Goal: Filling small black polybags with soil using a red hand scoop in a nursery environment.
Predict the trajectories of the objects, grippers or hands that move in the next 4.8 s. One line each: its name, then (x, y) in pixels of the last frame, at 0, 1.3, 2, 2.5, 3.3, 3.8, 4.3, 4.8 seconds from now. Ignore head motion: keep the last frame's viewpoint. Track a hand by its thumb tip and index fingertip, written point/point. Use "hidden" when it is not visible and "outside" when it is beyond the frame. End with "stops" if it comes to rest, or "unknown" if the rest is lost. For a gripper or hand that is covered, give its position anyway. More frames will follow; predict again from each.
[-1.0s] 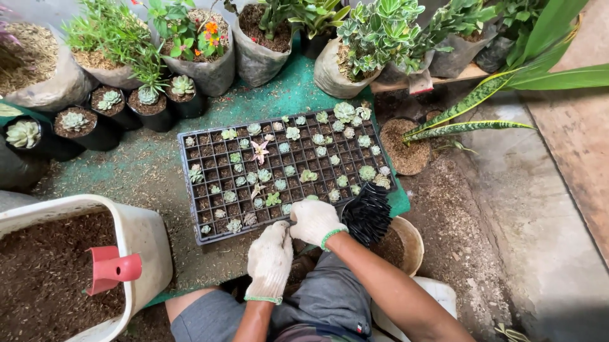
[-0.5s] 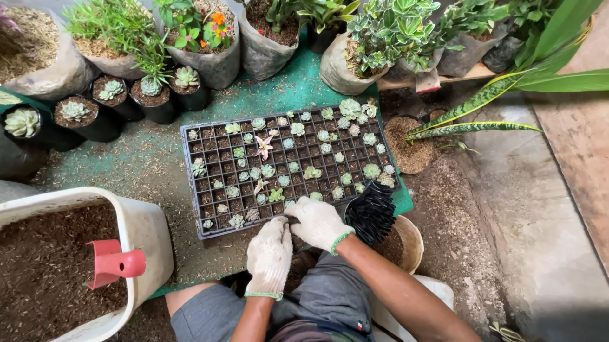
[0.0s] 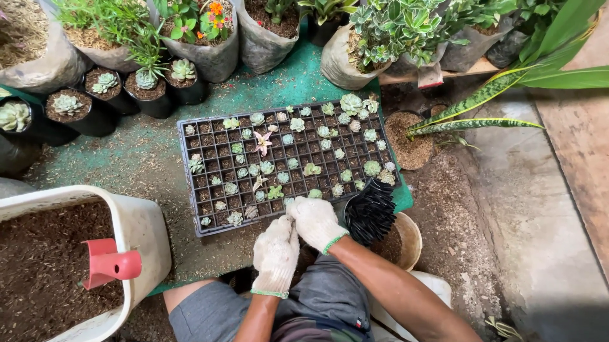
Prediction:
left hand: (293, 227)/(291, 222) (290, 228)/(289, 226) (281, 231)/(280, 227) (285, 229)/(284, 227) (279, 229)/(276, 218) (281, 232)/(280, 221) (281, 228)/(280, 226) (275, 229)/(277, 223)
right hand: (300, 217)/(296, 216) (309, 222)/(297, 220) (293, 229)/(294, 212) (293, 219)/(294, 216) (302, 221)/(305, 222) (294, 224)/(291, 220) (295, 222)/(291, 219) (299, 226)/(304, 224)

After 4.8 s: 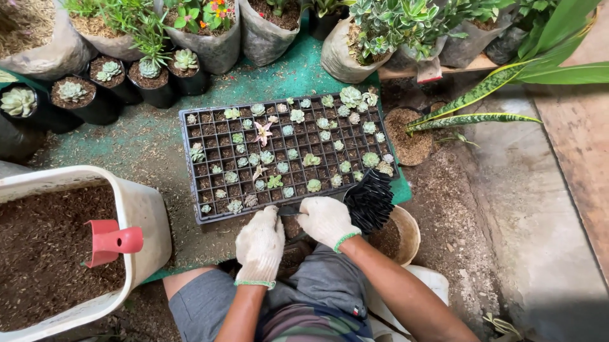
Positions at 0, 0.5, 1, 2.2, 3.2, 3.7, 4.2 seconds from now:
left hand: (276, 217)/(277, 212) (282, 226)/(283, 216) (290, 224)/(266, 212) (276, 219)/(274, 210) (276, 222)/(270, 206) (277, 221)/(275, 208) (277, 228)/(261, 214)
right hand: (299, 216)/(304, 214) (297, 214)/(293, 209) (288, 212)/(291, 202) (285, 217)/(292, 208) (295, 208)/(301, 214) (288, 212)/(289, 209) (283, 211)/(290, 209)

